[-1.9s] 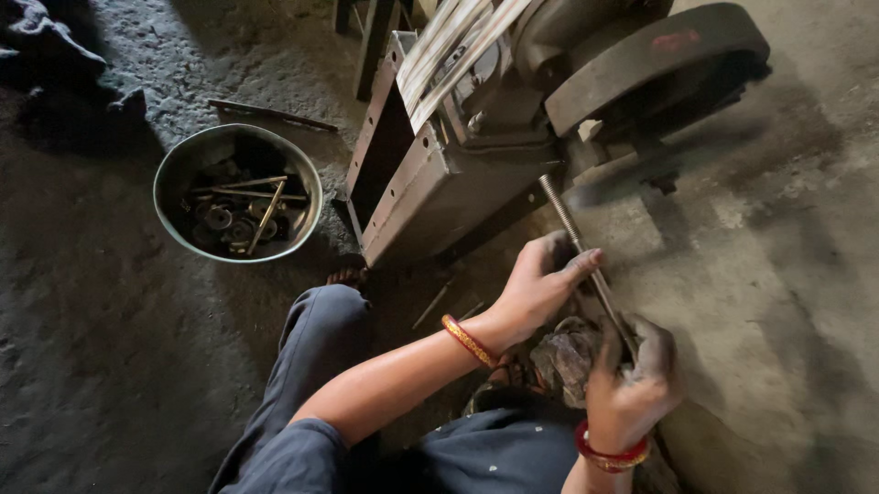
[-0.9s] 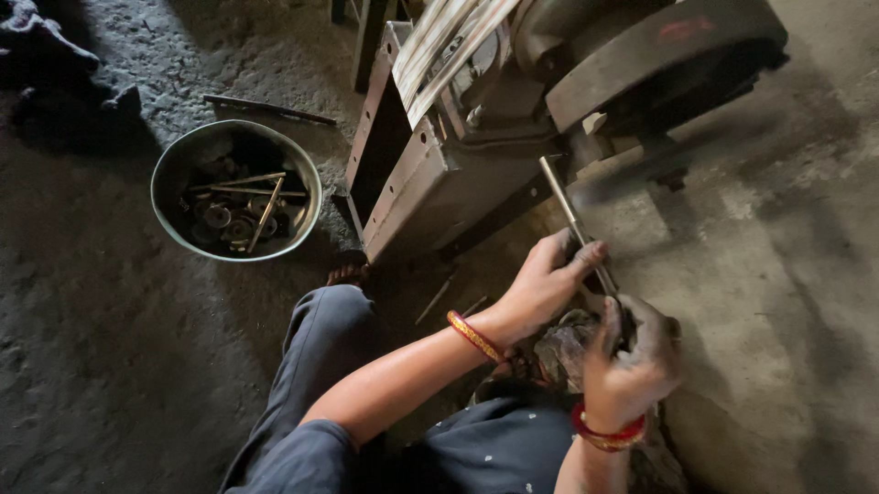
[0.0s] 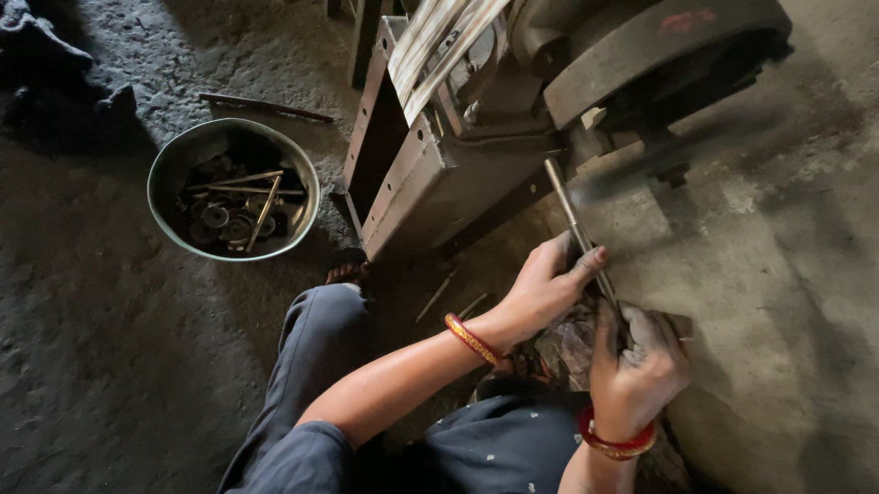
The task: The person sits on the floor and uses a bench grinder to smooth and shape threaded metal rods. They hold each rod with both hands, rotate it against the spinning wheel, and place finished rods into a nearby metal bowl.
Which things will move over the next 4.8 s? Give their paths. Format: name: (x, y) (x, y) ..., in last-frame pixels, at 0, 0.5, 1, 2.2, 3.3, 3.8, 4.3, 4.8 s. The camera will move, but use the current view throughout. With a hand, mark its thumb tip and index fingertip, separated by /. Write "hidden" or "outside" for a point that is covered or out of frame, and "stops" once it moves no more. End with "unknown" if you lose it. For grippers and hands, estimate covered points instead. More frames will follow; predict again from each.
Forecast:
threaded metal rod: (589, 251) (580, 244) (583, 250) (583, 244) stops
right hand: (607, 303)/(618, 307) (599, 300)/(610, 298) (601, 304)/(607, 304) (594, 305)/(608, 304) (585, 304)/(600, 296) (593, 302)/(594, 301) (584, 305)/(592, 296) (599, 293)/(611, 292)

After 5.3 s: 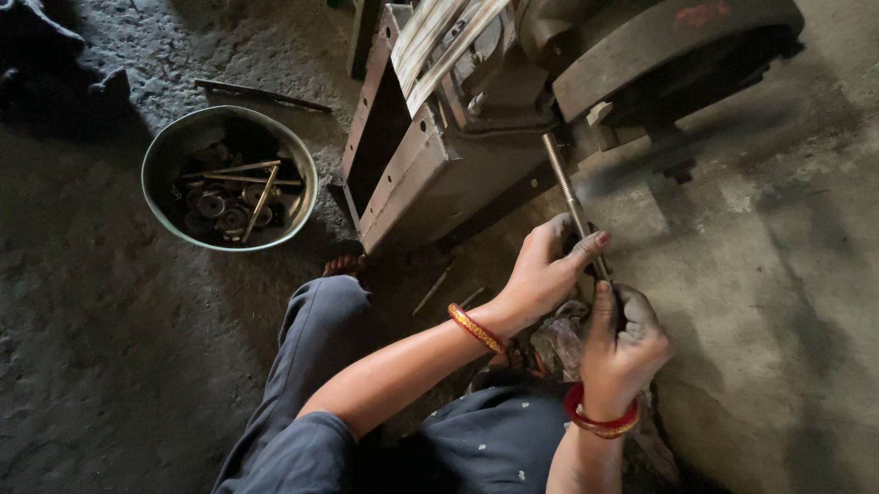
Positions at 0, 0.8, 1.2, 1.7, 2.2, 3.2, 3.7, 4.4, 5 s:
right hand: (605, 283)/(607, 286) (591, 299)/(580, 311) (616, 298)/(596, 307) (599, 289)/(605, 287) (608, 290)/(597, 303) (597, 288)/(608, 285) (594, 288)/(595, 284) (604, 284)/(585, 295) (605, 289)/(583, 295)

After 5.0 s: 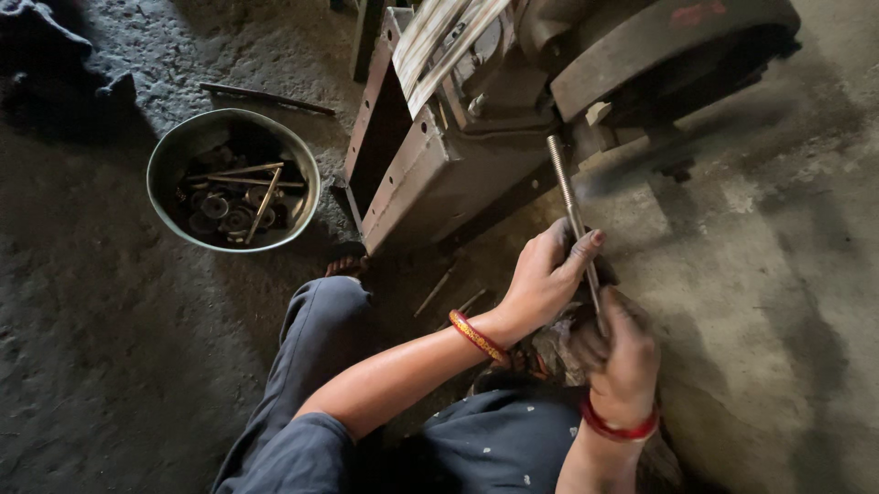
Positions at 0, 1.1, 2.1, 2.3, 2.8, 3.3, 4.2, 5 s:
threaded metal rod: (578, 233) (577, 228) (580, 253) (588, 266) (603, 292) (594, 287) (610, 294) (605, 295)
left hand: (598, 236)/(583, 249) (599, 232)/(581, 247) (599, 254)/(579, 267) (605, 268)/(603, 274) (600, 277)/(605, 274) (592, 275)/(592, 280) (598, 279)/(597, 286) (600, 287)/(604, 279)
right hand: (608, 290)/(586, 296) (600, 290)/(583, 304) (606, 316)/(604, 321) (604, 331)/(614, 325) (620, 338)/(646, 340) (621, 342)/(643, 344) (637, 352)/(663, 351) (626, 353)/(647, 351)

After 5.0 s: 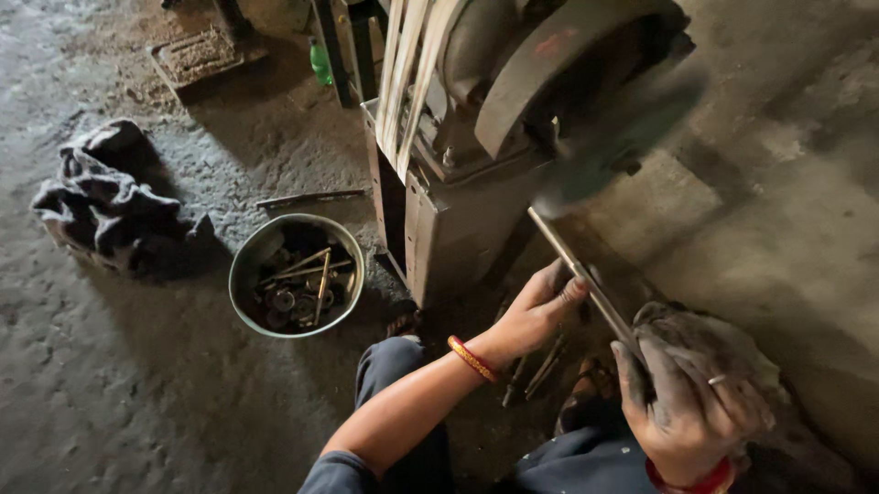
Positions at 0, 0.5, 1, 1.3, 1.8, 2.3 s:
threaded metal rod: (592, 291) (594, 278) (605, 273) (605, 273) (606, 272) (606, 280)
left hand: (583, 284)/(598, 273) (590, 272)/(596, 277) (601, 264)/(612, 268) (596, 266)/(609, 262) (599, 263)/(600, 269) (603, 273)/(601, 272)
right hand: (626, 346)/(646, 339) (625, 337)/(645, 329) (632, 332)/(651, 337) (646, 331)/(659, 341) (639, 340)/(656, 336) (625, 332)/(634, 325)

